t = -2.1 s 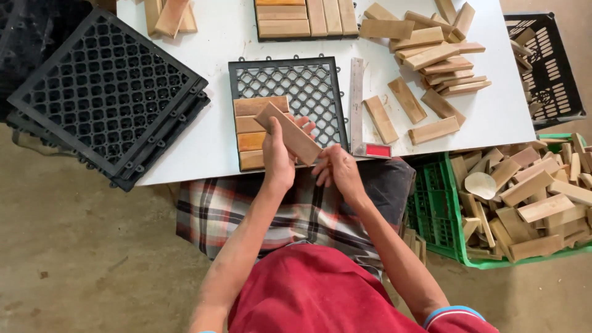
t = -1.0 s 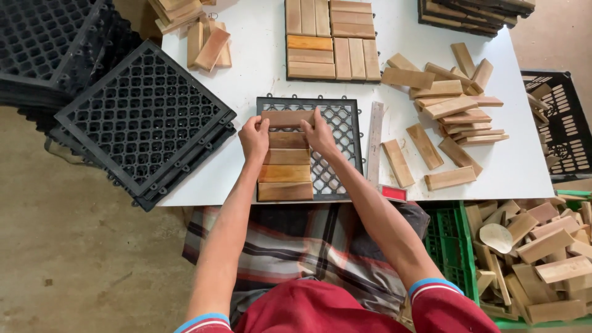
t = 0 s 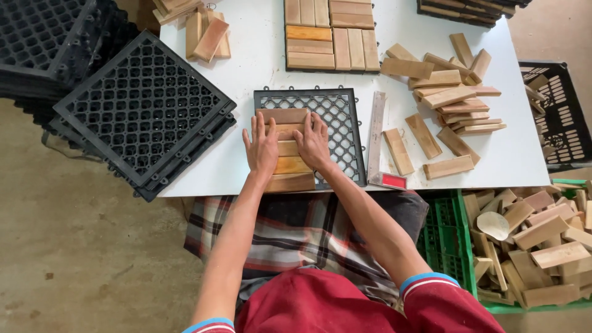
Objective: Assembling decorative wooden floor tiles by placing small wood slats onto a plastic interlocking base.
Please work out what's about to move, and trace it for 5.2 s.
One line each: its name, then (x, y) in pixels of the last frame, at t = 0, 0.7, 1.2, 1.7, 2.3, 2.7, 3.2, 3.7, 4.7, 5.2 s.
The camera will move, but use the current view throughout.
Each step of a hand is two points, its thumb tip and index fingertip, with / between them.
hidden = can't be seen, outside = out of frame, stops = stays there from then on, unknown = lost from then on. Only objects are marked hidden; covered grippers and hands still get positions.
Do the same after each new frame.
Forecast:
light tan wood slat: (399, 152) (399, 152) (399, 152) (399, 144) (371, 153) (349, 160) (431, 149) (423, 151) (240, 60) (203, 26)
right hand: (292, 133)/(307, 114) (285, 147)/(298, 126) (348, 135)/(359, 120) (390, 148)/(409, 135) (373, 150)/(365, 149) (349, 180)/(358, 153) (420, 158)/(430, 163) (418, 163)/(436, 157) (251, 81)/(255, 75) (358, 127)/(360, 118)

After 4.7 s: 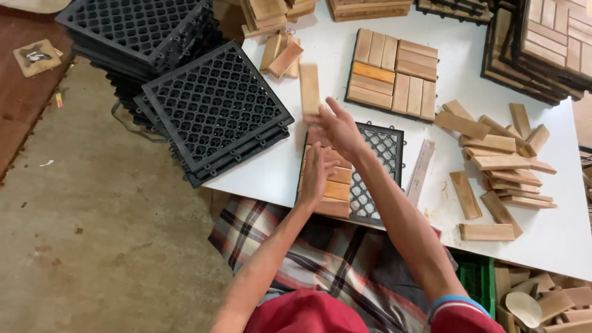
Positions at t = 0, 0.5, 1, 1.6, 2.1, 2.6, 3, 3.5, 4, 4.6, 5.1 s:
light tan wood slat: (310, 89) (285, 55) stops
pale beige wood slat: (500, 162) (500, 162) (502, 164) (468, 183) (395, 197) (412, 193) (387, 220) (392, 215) (358, 171) (334, 134) (333, 128)
left hand: (320, 147)/(322, 144) (352, 192)/(348, 174) (354, 196)/(348, 171) (355, 195)/(349, 172) (373, 220)/(377, 209) (373, 213)/(374, 200) (399, 199)/(397, 205) (372, 188)/(375, 197) (332, 164)/(327, 157) (309, 142)/(304, 131) (313, 142)/(307, 130)
right hand: (323, 112)/(325, 106) (404, 175)/(407, 167) (476, 169)/(511, 157) (459, 191)/(471, 182) (375, 216)/(396, 197) (407, 206)/(410, 193) (394, 244)/(391, 222) (417, 229)/(410, 217) (378, 177)/(382, 172) (348, 144)/(358, 132) (350, 137)/(355, 130)

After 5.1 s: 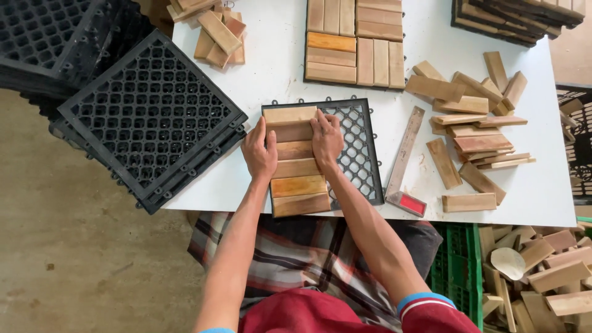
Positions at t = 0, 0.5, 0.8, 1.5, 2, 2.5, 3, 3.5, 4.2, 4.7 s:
black plastic tile base: (322, 155) (322, 155) (322, 155) (322, 160) (320, 164) (316, 163) (311, 163) stops
reddish brown wood slat: hidden hidden hidden hidden hidden hidden (446, 161) (404, 178) (357, 226) (366, 233)
left hand: (272, 133)/(263, 120) (273, 134)/(263, 120) (276, 135)/(266, 125) (302, 152)/(285, 133) (337, 226)/(346, 216) (349, 216)/(354, 208) (350, 217)/(351, 207) (370, 209)/(365, 196) (346, 199)/(353, 212) (349, 203)/(354, 208)
right hand: (312, 120)/(317, 111) (311, 124)/(317, 111) (313, 125)/(315, 117) (402, 188)/(424, 178) (442, 171)/(452, 163) (451, 155)/(488, 128) (437, 169)/(449, 151) (417, 186)/(417, 177) (351, 244)/(364, 215) (354, 242)/(344, 225)

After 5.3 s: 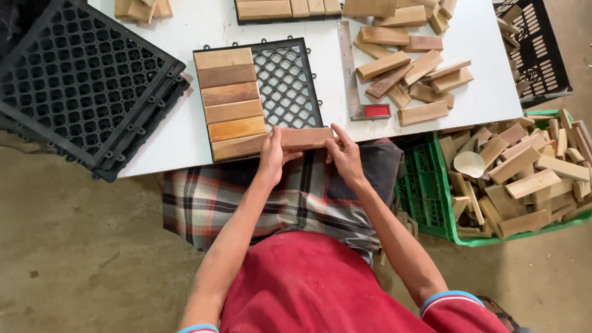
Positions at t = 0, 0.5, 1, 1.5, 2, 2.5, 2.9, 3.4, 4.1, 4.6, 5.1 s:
reddish brown wood slat: (305, 139) (304, 129) (299, 136) (299, 136) (298, 138) stops
left hand: (275, 125)/(288, 127) (286, 143)/(275, 125) (286, 153)/(276, 131) (283, 153)/(277, 128) (284, 152)/(278, 132) (284, 148)/(279, 131) (284, 147)/(278, 129) (255, 138)/(258, 126) (261, 153)/(243, 123) (249, 153)/(233, 130) (259, 156)/(246, 135)
right hand: (328, 141)/(331, 124) (325, 131)/(331, 120) (319, 142)/(324, 127) (316, 148)/(323, 127) (320, 141)/(324, 126) (319, 141)/(323, 128) (319, 143)/(322, 132) (315, 145)/(322, 126) (302, 148)/(303, 126) (303, 151)/(304, 128) (317, 149)/(319, 124)

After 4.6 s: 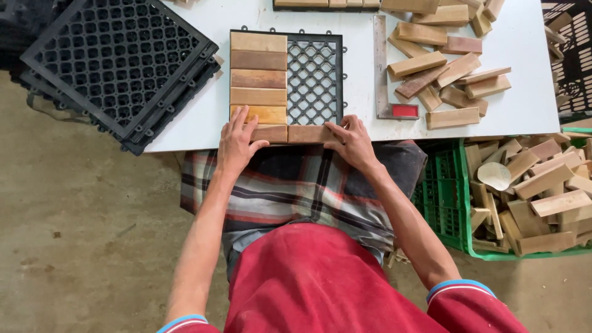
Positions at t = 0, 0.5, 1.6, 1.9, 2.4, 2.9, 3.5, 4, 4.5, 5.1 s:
honey tan wood slat: (488, 87) (488, 87) (488, 87) (488, 87) (488, 87) (488, 87) (488, 87) (488, 87) (485, 92) (477, 95)
pinkish brown wood slat: (485, 75) (485, 75) (485, 75) (485, 75) (485, 75) (485, 75) (482, 80) (483, 80) (476, 76) (469, 82)
left hand: (270, 144)/(256, 119) (280, 148)/(269, 126) (317, 144)/(313, 124) stops
right hand: (324, 147)/(328, 124) (338, 146)/(343, 122) (359, 184)/(348, 160) (375, 194)/(359, 169) (389, 152)/(380, 128) (426, 90)/(440, 69) (478, 94)/(471, 85) (466, 87)/(486, 74) (451, 95)/(465, 76) (473, 99)/(476, 96)

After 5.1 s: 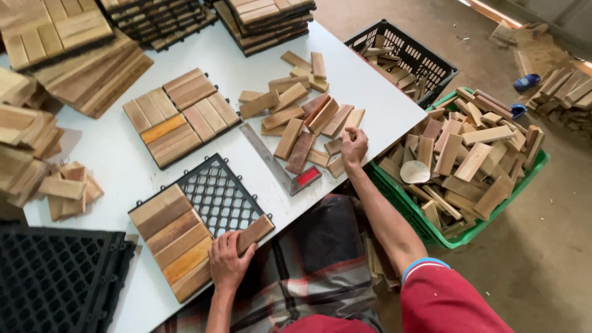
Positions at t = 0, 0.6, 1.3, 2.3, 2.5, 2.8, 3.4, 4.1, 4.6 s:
honey tan wood slat: (352, 125) (295, 224) (272, 230) (239, 214) (241, 215) (244, 216) stops
light brown wood slat: (339, 166) (339, 166) (339, 166) (339, 166) (339, 166) (339, 166) (339, 166) (339, 166) (348, 153)
left hand: (253, 245)/(240, 233) (256, 227)/(270, 220) (231, 244)/(247, 239) (219, 241)/(210, 231) (218, 240)/(211, 230) (220, 242)/(213, 232) (241, 252)/(210, 232) (269, 232)/(247, 212) (271, 233)/(247, 211)
right hand: (346, 134)/(346, 130) (303, 193)/(298, 192) (300, 214)/(301, 191) (249, 203)/(246, 194) (252, 205)/(246, 192) (254, 211)/(251, 195) (263, 237)/(262, 206) (291, 206)/(290, 184) (332, 168)/(340, 153)

